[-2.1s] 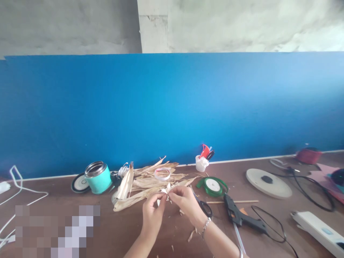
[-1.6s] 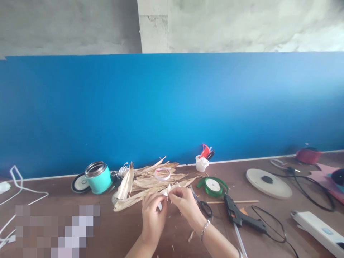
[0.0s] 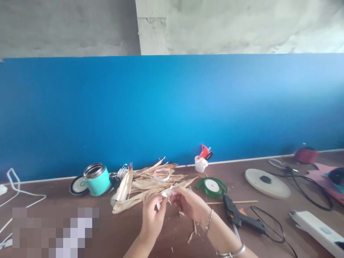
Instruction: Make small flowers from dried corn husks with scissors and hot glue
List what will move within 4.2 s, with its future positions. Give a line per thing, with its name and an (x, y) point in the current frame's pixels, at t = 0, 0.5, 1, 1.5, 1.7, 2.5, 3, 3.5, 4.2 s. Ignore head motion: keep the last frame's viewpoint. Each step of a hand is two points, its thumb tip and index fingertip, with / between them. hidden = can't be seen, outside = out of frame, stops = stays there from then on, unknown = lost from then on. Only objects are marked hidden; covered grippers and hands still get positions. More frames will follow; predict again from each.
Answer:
right hand: (174, 192)/(172, 197) (169, 196)/(170, 199) (170, 196)/(171, 202) (173, 197)/(174, 204) (174, 198)/(173, 204) (172, 196)/(172, 203) (169, 198)/(170, 201) stops

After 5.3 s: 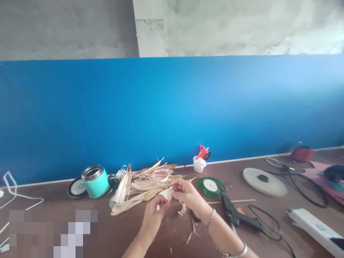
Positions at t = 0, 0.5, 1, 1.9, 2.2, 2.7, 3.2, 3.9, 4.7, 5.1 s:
black hot glue gun: (235, 215) (235, 215) (237, 213) (189, 212) stops
right hand: (172, 195)/(170, 188) (227, 197)/(221, 199) (254, 222)/(238, 204) (188, 213)/(185, 214) stops

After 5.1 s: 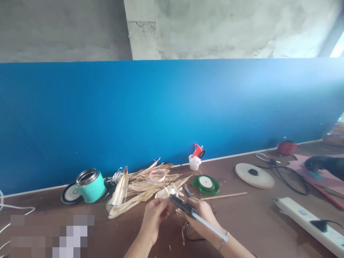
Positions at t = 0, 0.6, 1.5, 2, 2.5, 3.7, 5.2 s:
pale corn husk flower: (167, 193) (169, 193) (165, 192) (153, 185) (148, 185) (159, 188) (159, 187)
black hot glue gun: (187, 209) (187, 209) (193, 207) (214, 208) (234, 209) stops
corn husk petal cutout: hidden hidden hidden (156, 207) (156, 203) (160, 187) (160, 187)
left hand: (169, 199)/(168, 207) (168, 202)/(168, 208) (164, 196)/(165, 202) (156, 192)/(156, 196) (149, 191)/(151, 194) (160, 195)/(162, 200) (161, 194)/(161, 196)
right hand: (187, 211)/(184, 212) (189, 213)/(185, 213) (197, 211)/(194, 206) unknown

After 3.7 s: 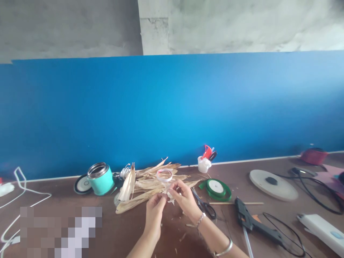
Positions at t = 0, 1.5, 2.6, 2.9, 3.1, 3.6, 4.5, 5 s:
right hand: (170, 189)/(171, 191) (169, 190)/(170, 192) (172, 194)/(169, 195) (172, 196)/(171, 184) (174, 196)/(173, 186) (174, 197)/(170, 190) (173, 194)/(168, 195) (173, 194)/(168, 195)

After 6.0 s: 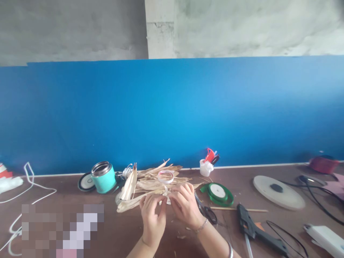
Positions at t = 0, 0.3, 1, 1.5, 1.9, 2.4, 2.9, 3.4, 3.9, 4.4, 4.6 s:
pale corn husk flower: (167, 191) (169, 189) (166, 188) (166, 190) (166, 190) (166, 189) (166, 189) (168, 187) (163, 184) stops
corn husk petal cutout: (168, 191) (169, 189) (166, 188) (166, 190) (166, 190) (167, 189) (167, 189) (169, 187) (164, 183) stops
corn husk petal cutout: (169, 201) (169, 201) (169, 201) (169, 201) (169, 201) (169, 201) (169, 201) (169, 201) (169, 201) (172, 203) (174, 208)
left hand: (164, 199)/(166, 201) (165, 195)/(166, 193) (156, 193)/(164, 196) (159, 197)/(166, 199) (162, 200)/(168, 199) (161, 199)/(166, 197) (162, 192)/(166, 195) (167, 193)/(166, 197) (164, 191)/(164, 194) stops
right hand: (174, 196)/(168, 198) (177, 190)/(172, 193) (175, 193)/(170, 196) (175, 199)/(170, 199) (175, 201)/(171, 201) (175, 201)/(170, 201) (176, 191)/(171, 193) (181, 189)/(176, 187) (174, 201)/(173, 206) (175, 207)/(173, 208) (174, 202)/(174, 203)

